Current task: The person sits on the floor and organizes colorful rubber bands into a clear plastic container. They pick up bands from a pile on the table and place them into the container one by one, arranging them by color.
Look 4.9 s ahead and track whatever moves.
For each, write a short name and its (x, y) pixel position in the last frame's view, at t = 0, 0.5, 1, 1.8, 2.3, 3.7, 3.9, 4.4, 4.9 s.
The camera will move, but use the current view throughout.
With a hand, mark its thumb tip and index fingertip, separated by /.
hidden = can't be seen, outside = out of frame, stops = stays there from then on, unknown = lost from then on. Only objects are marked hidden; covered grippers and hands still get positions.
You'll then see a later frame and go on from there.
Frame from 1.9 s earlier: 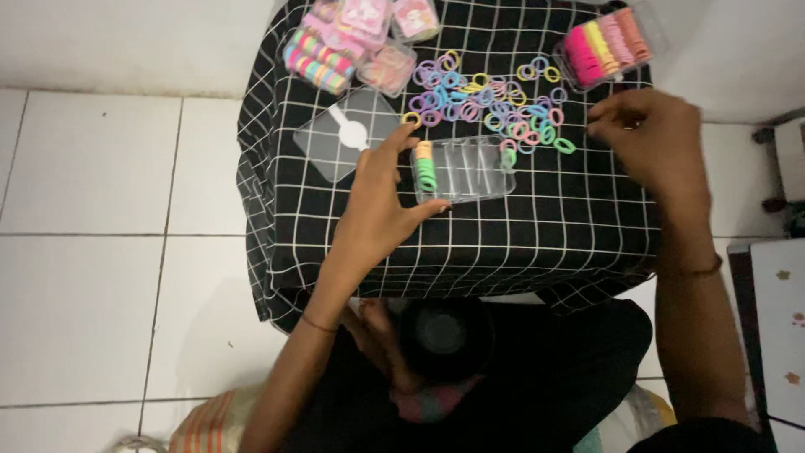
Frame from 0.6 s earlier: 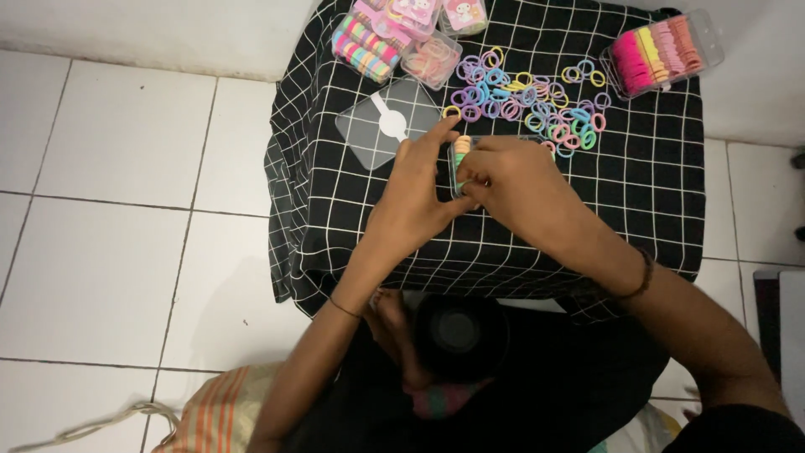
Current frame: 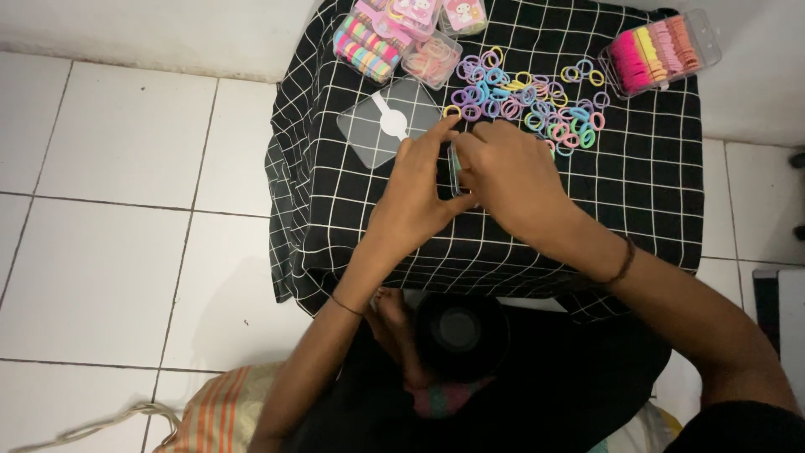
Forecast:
clear plastic compartment container: (498, 166) (498, 168) (511, 165) (520, 161) (515, 163) (504, 169) (504, 170) (505, 169) (518, 170)
green rubber band: (586, 138) (586, 138) (586, 138) (567, 127) (469, 182) hidden hidden hidden (467, 185)
right hand: (467, 176)/(475, 165) (468, 187)/(476, 176) (611, 113)/(611, 102) (569, 141)/(578, 117) (472, 185)/(475, 174) (459, 184)/(462, 172) (460, 173)/(458, 165) (466, 187)/(474, 172) (547, 207)/(547, 190)

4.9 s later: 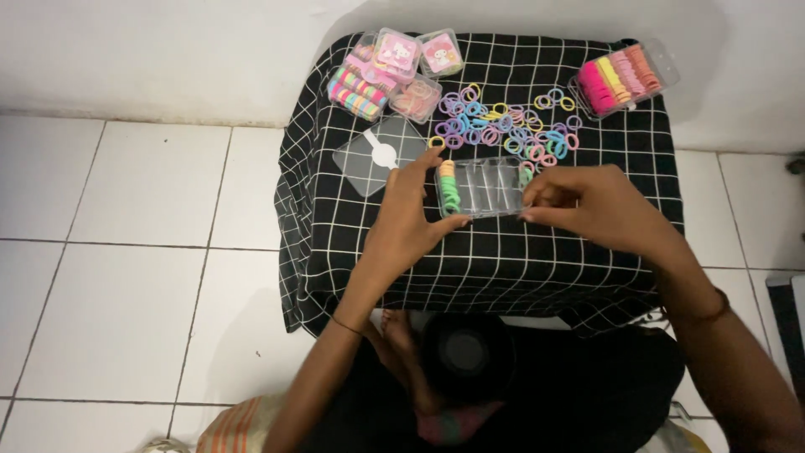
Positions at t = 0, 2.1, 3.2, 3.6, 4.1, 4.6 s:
clear plastic compartment container: (483, 187) (565, 188) (484, 185) (483, 187) stops
left hand: (466, 222)/(438, 149) outside (427, 191)/(431, 184) (438, 207)/(438, 181) (443, 230)/(449, 168) (445, 224)/(449, 169)
right hand: (526, 222)/(525, 207) (585, 192)/(590, 185) (478, 197)/(463, 196) (472, 209)/(462, 209) (470, 220)/(457, 214) (470, 219)/(457, 215)

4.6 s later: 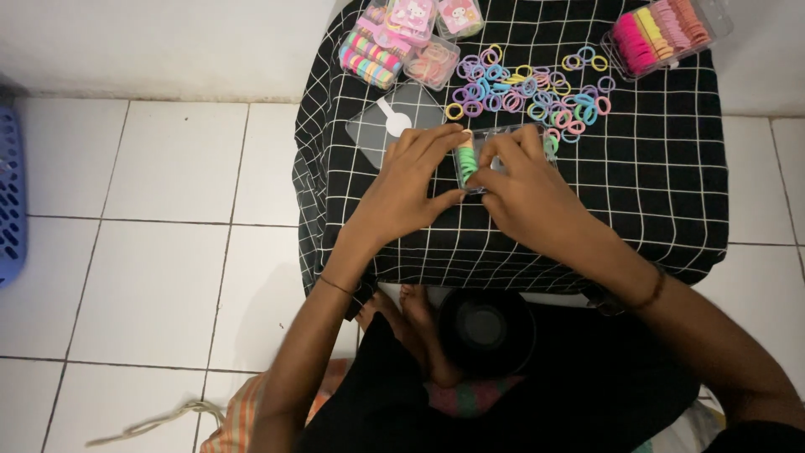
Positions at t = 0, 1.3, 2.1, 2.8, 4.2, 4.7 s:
clear plastic compartment container: (501, 159) (511, 155) (519, 150) (511, 151) (501, 155) (501, 156)
green rubber band: (553, 143) (553, 143) (553, 143) (550, 138) (469, 174) (472, 180)
left hand: (463, 197)/(469, 138) (470, 190)/(467, 167) (475, 189)/(468, 171) (471, 194)/(473, 168) (469, 202)/(467, 152) (468, 202)/(466, 143)
right hand: (491, 192)/(477, 187) (492, 193)/(480, 184) (574, 140)/(564, 123) (558, 145)/(554, 128) (471, 177)/(470, 174) (479, 177)/(472, 175)

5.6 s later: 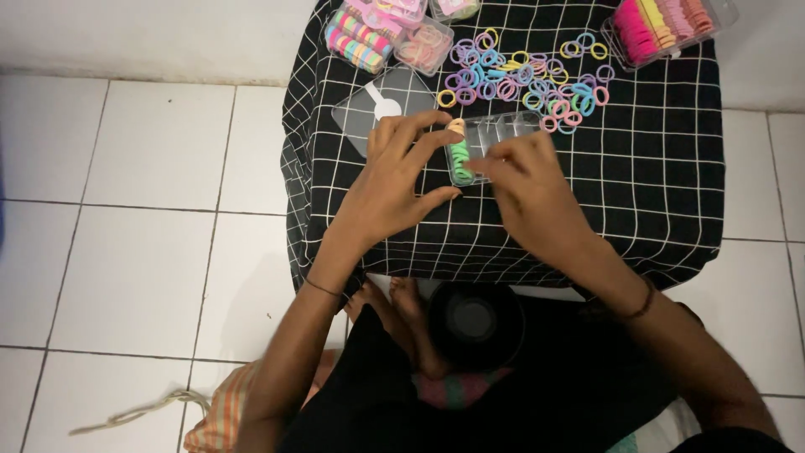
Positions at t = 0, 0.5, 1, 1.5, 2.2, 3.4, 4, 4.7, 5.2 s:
green rubber band: (585, 106) (585, 106) hidden hidden (576, 97) (464, 166) (462, 163) (464, 166) hidden
left hand: (457, 194)/(461, 138) (455, 197)/(462, 133) (463, 196)/(452, 114) (462, 184)/(460, 135) (461, 178)/(453, 175) (461, 185)/(457, 168) (459, 183)/(457, 170) (465, 183)/(466, 149) (513, 201)/(473, 127)
right hand: (497, 174)/(470, 168) (452, 200)/(455, 161) (575, 112)/(567, 93) (588, 92)/(591, 83) (581, 95)/(585, 92) (475, 165)/(470, 162) (471, 168)/(467, 169) (475, 171)/(472, 169) (537, 160)/(514, 144)

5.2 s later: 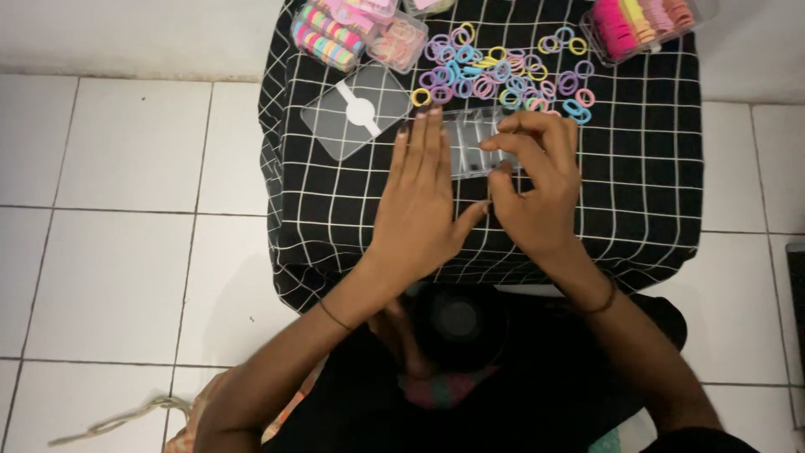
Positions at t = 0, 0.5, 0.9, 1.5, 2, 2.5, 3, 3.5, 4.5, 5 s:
green rubber band: hidden hidden hidden (555, 110) (561, 108) (564, 109) (565, 113) (561, 111) (511, 131) (438, 167)
left hand: (488, 204)/(446, 127) (477, 193)/(436, 123) (459, 184)/(435, 114) (433, 178)/(437, 180) (444, 171)/(432, 178) (436, 177)/(433, 177) (437, 176)/(433, 174) (436, 179)/(435, 177) (437, 179)/(436, 173) (438, 177)/(434, 163)
right hand: (510, 162)/(485, 146) (585, 115)/(566, 92) (535, 114)/(526, 96) (561, 108)/(550, 102) (564, 109)/(563, 94) (565, 115)/(562, 97) (563, 115)/(557, 101) (566, 112)/(562, 100) (512, 126)/(520, 122) (442, 162)/(445, 160)

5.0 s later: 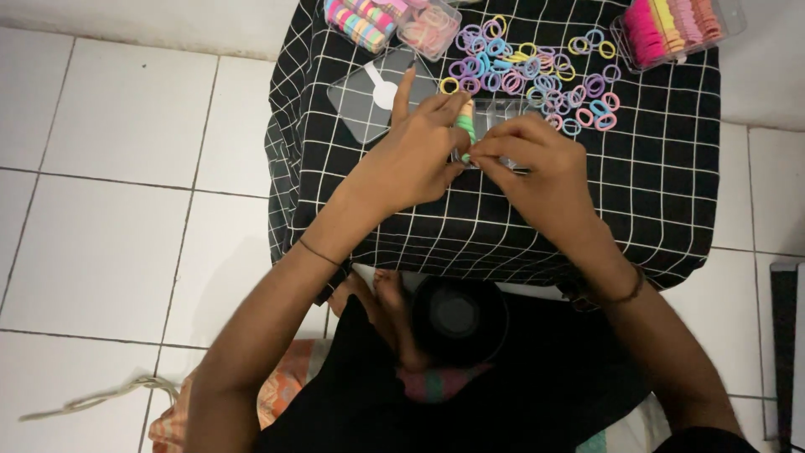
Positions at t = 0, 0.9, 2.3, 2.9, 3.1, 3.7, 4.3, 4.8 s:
purple rubber band: (470, 86) (470, 86) (470, 86) (484, 78) (489, 79) (502, 95) (500, 89) (485, 104)
left hand: (461, 169)/(458, 155) (459, 172)/(463, 156) (529, 187)/(471, 119) (484, 168)/(478, 81) (482, 174)/(472, 78) (483, 180)/(473, 84) (482, 184)/(479, 92) (483, 189)/(464, 82)
right hand: (472, 154)/(476, 151) (492, 164)/(472, 155) (610, 118)/(594, 95) (486, 84)/(483, 68) (488, 86)/(492, 75) (497, 93)/(491, 74) (489, 78)/(494, 71) (478, 109)/(481, 102)

